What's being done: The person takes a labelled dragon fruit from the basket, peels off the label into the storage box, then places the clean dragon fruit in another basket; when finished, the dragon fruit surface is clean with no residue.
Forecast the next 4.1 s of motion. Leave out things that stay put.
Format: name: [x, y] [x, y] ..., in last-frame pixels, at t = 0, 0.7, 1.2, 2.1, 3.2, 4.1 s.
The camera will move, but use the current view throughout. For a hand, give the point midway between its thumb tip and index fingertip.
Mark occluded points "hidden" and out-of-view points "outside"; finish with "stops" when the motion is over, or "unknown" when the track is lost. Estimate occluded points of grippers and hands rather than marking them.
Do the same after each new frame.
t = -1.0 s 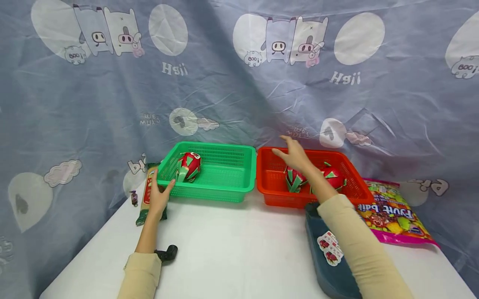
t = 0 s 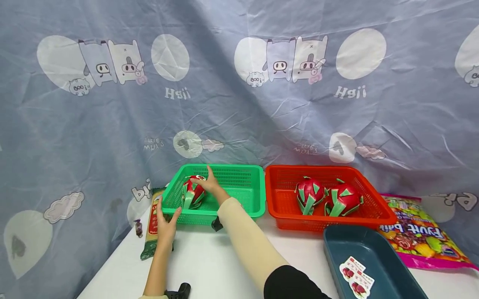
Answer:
red dragon fruit with green scales: [194, 191] [193, 191] [201, 193] [207, 175] [285, 279] [290, 273]
white fruit label sticker: [200, 177] [199, 178] [203, 180] [200, 161] [279, 251] [292, 247]
right hand: [204, 173] [198, 182] [207, 181] [212, 165] [293, 263] [303, 260]

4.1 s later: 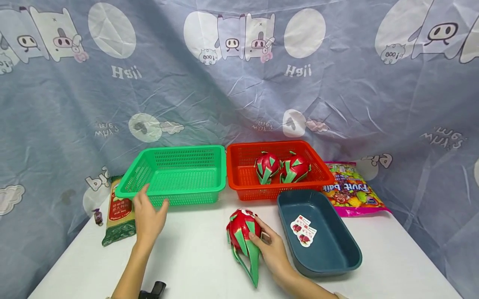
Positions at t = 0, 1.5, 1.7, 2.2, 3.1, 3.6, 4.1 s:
red dragon fruit with green scales: [244, 234] [234, 236] [232, 235] [230, 232] [230, 232] [232, 233] [232, 229]
white fruit label sticker: [248, 213] [252, 235] [248, 235] [241, 231] [240, 232] [241, 236] [304, 225]
left hand: [162, 192] [214, 228] [217, 221] [234, 227] [239, 229] stops
right hand: [258, 224] [256, 230] [253, 230] [250, 227] [254, 227] [256, 236] [316, 222]

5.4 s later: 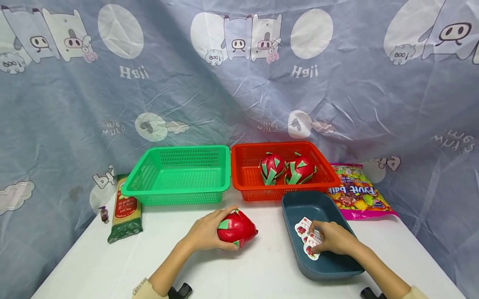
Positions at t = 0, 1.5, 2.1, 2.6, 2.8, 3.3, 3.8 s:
red dragon fruit with green scales: [236, 229] [235, 230] [231, 228] [231, 228] [233, 232] [251, 154] hidden
left hand: [243, 227] [242, 227] [232, 226] [228, 227] [229, 226] [252, 158] unknown
right hand: [315, 243] [331, 203] [338, 170] [333, 174] stops

